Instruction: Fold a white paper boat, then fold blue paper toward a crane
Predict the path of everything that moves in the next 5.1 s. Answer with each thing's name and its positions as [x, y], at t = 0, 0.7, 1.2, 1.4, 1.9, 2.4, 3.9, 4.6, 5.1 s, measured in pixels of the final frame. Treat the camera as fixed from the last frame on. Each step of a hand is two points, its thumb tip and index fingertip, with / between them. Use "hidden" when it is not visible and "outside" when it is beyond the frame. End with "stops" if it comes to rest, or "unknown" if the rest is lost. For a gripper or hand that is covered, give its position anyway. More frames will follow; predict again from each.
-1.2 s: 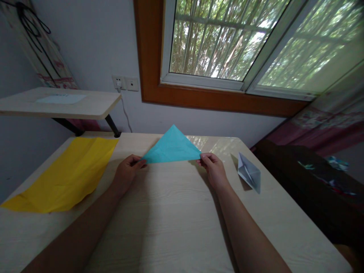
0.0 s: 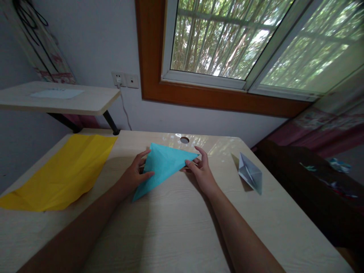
blue origami paper: [162, 167] [162, 168] [161, 170] [161, 171] [172, 159] [176, 155] [175, 152] [177, 152] [186, 148]
left hand: [155, 173]/[150, 152] [156, 173]/[157, 160] [154, 168]/[147, 149] [154, 169]/[148, 149] [160, 181]/[146, 152] [157, 172]/[153, 156] [154, 168]/[155, 167] [159, 171]/[158, 169] [154, 167]/[154, 168]
right hand: [188, 161]/[195, 147] [172, 176]/[166, 173] [171, 179]/[165, 175] [170, 180]/[164, 176] [176, 171]/[170, 163] [192, 159]/[185, 155] [213, 150]/[208, 153] [188, 160]/[186, 162] [196, 155]/[196, 160]

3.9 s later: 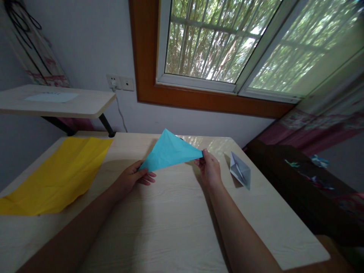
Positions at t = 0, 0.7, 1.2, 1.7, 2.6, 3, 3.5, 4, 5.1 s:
blue origami paper: [169, 152] [171, 152] [180, 149] [156, 176] [152, 177] [153, 176] [152, 176] [153, 176] [171, 184]
left hand: [150, 168]/[150, 168] [154, 171]/[154, 170] [149, 168]/[149, 169] [147, 165]/[143, 153] [146, 165]/[143, 153] [146, 165]/[142, 153] [145, 165]/[141, 152] [146, 165]/[142, 152] [151, 175]/[153, 167]
right hand: [205, 150]/[200, 153] [181, 160]/[180, 162] [189, 155]/[189, 159] [173, 170]/[174, 175] [188, 157]/[186, 161] [185, 158]/[184, 153] [188, 157]/[187, 158] [190, 156]/[190, 158] [183, 160]/[181, 160]

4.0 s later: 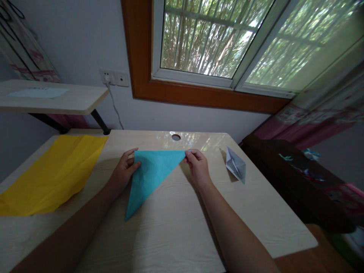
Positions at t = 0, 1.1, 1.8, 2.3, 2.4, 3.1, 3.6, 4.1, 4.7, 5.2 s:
blue origami paper: [150, 173] [168, 180] [167, 206] [160, 193] [160, 196] [153, 222] [146, 226] [140, 227] [140, 227] [144, 220]
left hand: [142, 162]/[137, 149] [147, 172]/[149, 163] [153, 177]/[152, 162] [145, 165]/[143, 155] [144, 163]/[143, 157] [150, 170]/[151, 162] [154, 174]/[159, 167] [154, 174]/[160, 167] [154, 175]/[160, 167] [154, 179]/[158, 168]
right hand: [186, 152]/[186, 154] [179, 156]/[177, 156] [161, 181]/[165, 171] [162, 183]/[163, 173] [161, 185]/[163, 177] [160, 170]/[160, 178] [161, 169]/[160, 175] [160, 170]/[159, 175] [161, 169]/[161, 174] [162, 168]/[164, 170]

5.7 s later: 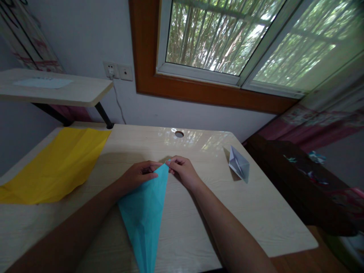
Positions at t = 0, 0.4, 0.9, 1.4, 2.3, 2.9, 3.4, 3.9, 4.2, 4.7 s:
blue origami paper: [145, 214] [148, 212] [152, 187] [144, 162] [156, 161] [159, 160] [164, 159] [164, 160] [166, 155] [169, 155]
left hand: [158, 175]/[163, 165] [157, 173]/[161, 163] [147, 157]/[145, 147] [131, 147]/[126, 141] [129, 143]/[136, 145] [130, 144]/[135, 146] [128, 144]/[134, 145] [130, 145]/[135, 144] [128, 144]/[133, 143] [129, 145]/[132, 145]
right hand: [167, 162]/[168, 166] [171, 157]/[170, 161] [159, 180]/[166, 183] [170, 166]/[170, 164] [182, 152]/[190, 142] [194, 147]/[192, 151] [199, 147]/[196, 151] [194, 147]/[192, 150] [180, 153]/[177, 152] [183, 152]/[181, 150]

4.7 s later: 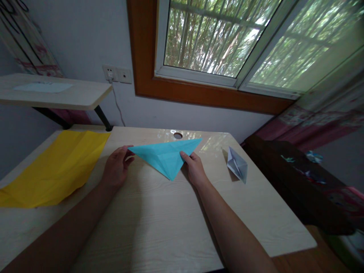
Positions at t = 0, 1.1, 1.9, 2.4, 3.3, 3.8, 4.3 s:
blue origami paper: [167, 156] [175, 160] [175, 160] [173, 160] [167, 153] [157, 139] [152, 163]
left hand: [128, 147]/[131, 147] [150, 168]/[149, 155] [149, 166]/[152, 162] [149, 166]/[152, 161] [140, 154]/[140, 155] [132, 150]/[130, 152] [133, 153]/[126, 147]
right hand: [182, 153]/[179, 151] [187, 150]/[184, 150] [184, 151]/[182, 151] [182, 152]/[180, 152] [180, 159]/[171, 157] [178, 156]/[178, 163] [179, 166]/[182, 171]

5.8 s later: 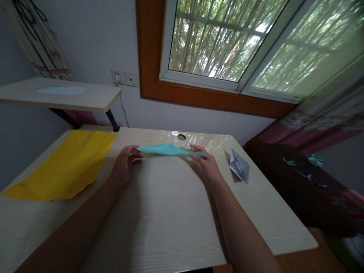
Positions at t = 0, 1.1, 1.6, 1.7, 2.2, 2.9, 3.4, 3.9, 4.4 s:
blue origami paper: [168, 150] [170, 160] [164, 170] [164, 170] [162, 171] [162, 176] [163, 175] [161, 174] [159, 173]
left hand: [131, 147]/[137, 147] [135, 156]/[138, 152] [154, 172]/[155, 158] [155, 175]/[156, 159] [155, 177]/[157, 160] [155, 178]/[159, 163] [154, 174]/[157, 168] [151, 169]/[153, 169] [151, 164]/[153, 165]
right hand: [193, 156]/[192, 153] [197, 151]/[199, 153] [190, 159]/[193, 161] [188, 158]/[190, 154] [169, 179]/[168, 159] [168, 183]/[166, 162] [170, 178]/[167, 166] [177, 172]/[174, 166] [171, 177]/[169, 163]

